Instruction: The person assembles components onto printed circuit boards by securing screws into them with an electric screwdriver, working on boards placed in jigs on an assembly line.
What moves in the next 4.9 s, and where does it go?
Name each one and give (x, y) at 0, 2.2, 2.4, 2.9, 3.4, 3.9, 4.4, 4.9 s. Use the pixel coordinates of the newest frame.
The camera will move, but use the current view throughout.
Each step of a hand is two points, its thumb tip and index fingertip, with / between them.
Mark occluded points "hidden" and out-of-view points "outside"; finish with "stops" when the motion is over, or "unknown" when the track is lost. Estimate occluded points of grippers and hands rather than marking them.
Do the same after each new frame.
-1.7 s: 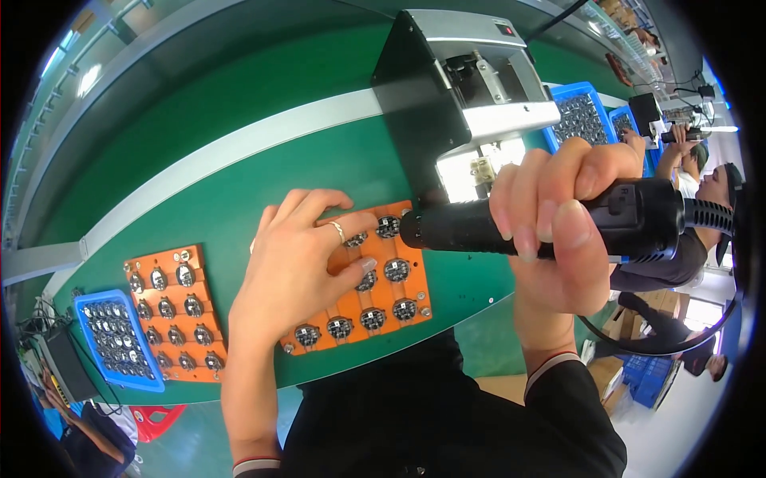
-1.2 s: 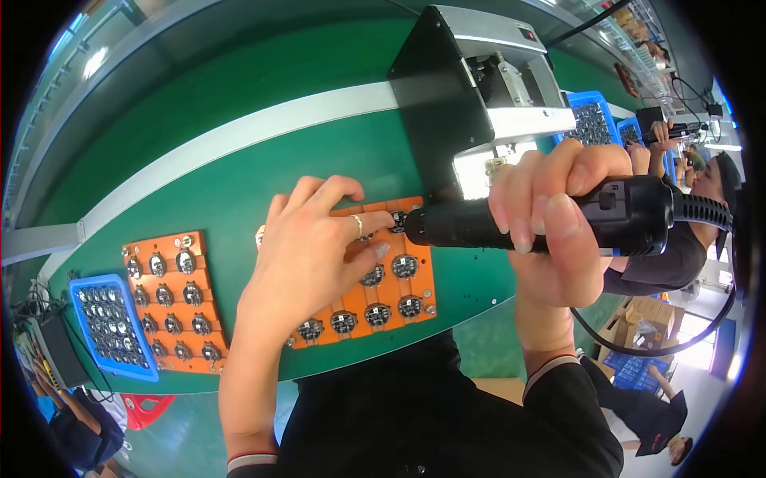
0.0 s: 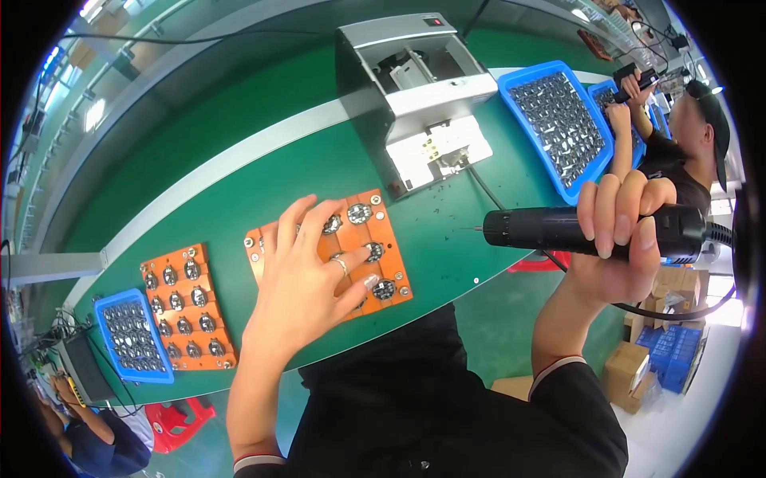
black electric screwdriver: (592, 231) (552, 192) (497, 218) (468, 228) (504, 223) (615, 77) (632, 151) (612, 153)
right hand: (654, 238)/(651, 211) (549, 153)/(580, 130) (473, 210)/(526, 172) (457, 224)/(511, 183) (554, 221)/(584, 183) (658, 59)/(666, 63) (671, 131)/(673, 126) (606, 127)/(627, 111)

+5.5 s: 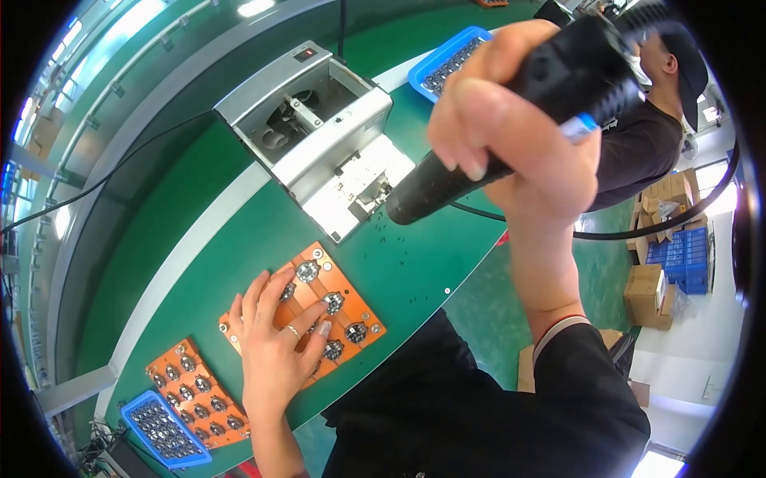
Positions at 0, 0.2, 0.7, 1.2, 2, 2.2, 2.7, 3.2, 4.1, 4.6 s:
black electric screwdriver: (509, 134) (554, 116) (529, 121) (513, 125) (498, 121) (484, 116) (440, 229) (453, 196) (535, 129) (515, 130)
right hand: (464, 102)/(478, 65) (598, 52)/(599, 45) (488, 84)/(510, 48) (438, 102)/(473, 58) (429, 95)/(462, 56) (391, 110)/(425, 68) (469, 178)/(477, 154) (536, 114)/(537, 108) (552, 89)/(551, 55) (507, 95)/(518, 60)

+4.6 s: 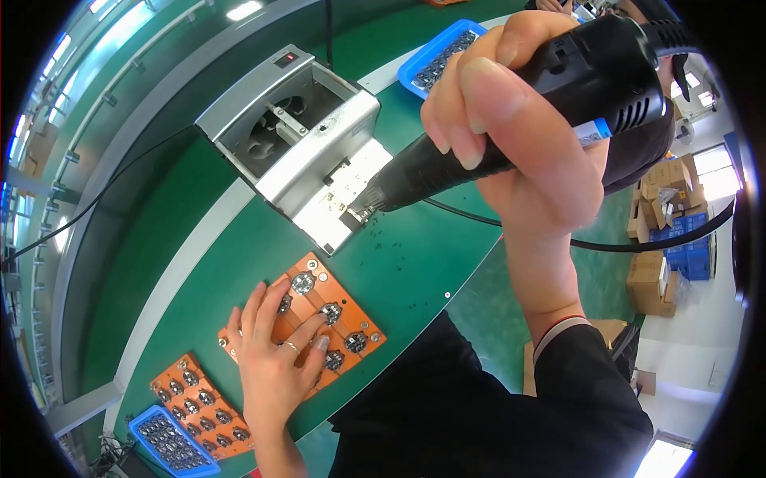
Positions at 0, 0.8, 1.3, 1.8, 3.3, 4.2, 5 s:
black electric screwdriver: (512, 134) (476, 126) (442, 225) (374, 316) (513, 143) (513, 144) (505, 149)
right hand: (502, 93)/(513, 50) (391, 101)/(429, 57) (474, 163)/(476, 135) (383, 338)/(437, 261) (526, 93)/(534, 48) (506, 89)/(517, 52) (469, 104)/(487, 51)

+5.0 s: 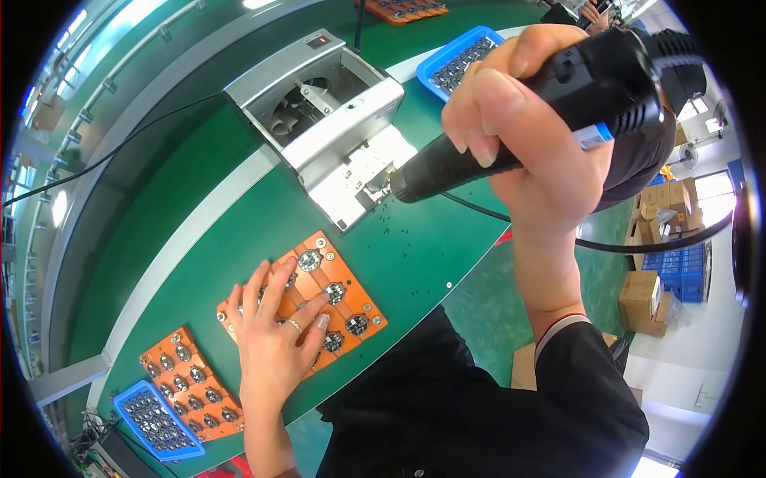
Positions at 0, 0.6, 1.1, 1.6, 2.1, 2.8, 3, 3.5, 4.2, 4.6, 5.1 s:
black electric screwdriver: (524, 131) (516, 131) (511, 132) (468, 229) (375, 290) (366, 298) (358, 301) (349, 327) (343, 352) (457, 385) (560, 274)
right hand: (498, 93)/(515, 52) (493, 94)/(509, 55) (475, 97)/(493, 60) (543, 199)/(525, 143) (376, 309)/(426, 233) (382, 311)/(400, 236) (368, 311)/(391, 238) (344, 358)/(393, 283) (325, 365)/(354, 341) (497, 434)/(545, 373) (600, 281)/(610, 239)

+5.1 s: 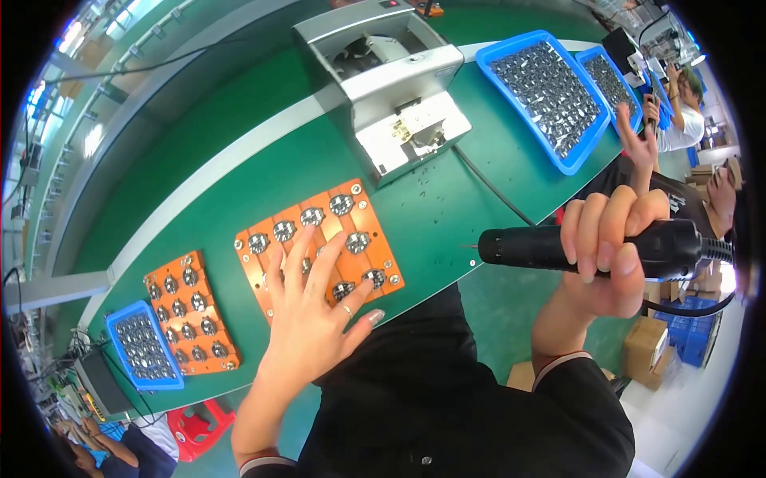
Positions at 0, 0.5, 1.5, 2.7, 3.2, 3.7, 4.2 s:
black electric screwdriver: (589, 249) (605, 106) (572, 108) (580, 96) (569, 98) (547, 84) (538, 223)
right hand: (627, 260)/(639, 224) (622, 98)/(620, 68) (555, 74)/(568, 56) (583, 71)/(598, 49) (550, 71)/(572, 51) (513, 33)/(526, 29) (559, 207)/(583, 170)

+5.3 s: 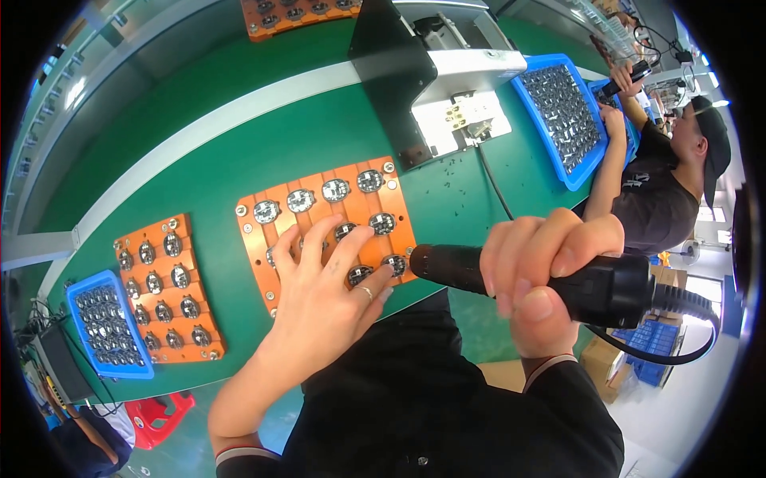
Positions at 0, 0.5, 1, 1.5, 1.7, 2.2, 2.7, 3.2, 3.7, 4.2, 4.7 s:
black electric screwdriver: (533, 277) (522, 274) (514, 282) (611, 235) (646, 178) (640, 137) (640, 137) (628, 132) (636, 131) (631, 126) (593, 162)
right hand: (510, 304)/(568, 259) (504, 295)/(559, 252) (466, 303)/(526, 261) (658, 248)/(667, 207) (687, 181)/(683, 170) (630, 107)/(650, 95) (635, 115)/(652, 102) (606, 93)/(631, 84) (620, 96)/(640, 88) (601, 83)/(628, 76) (616, 115)/(619, 122)

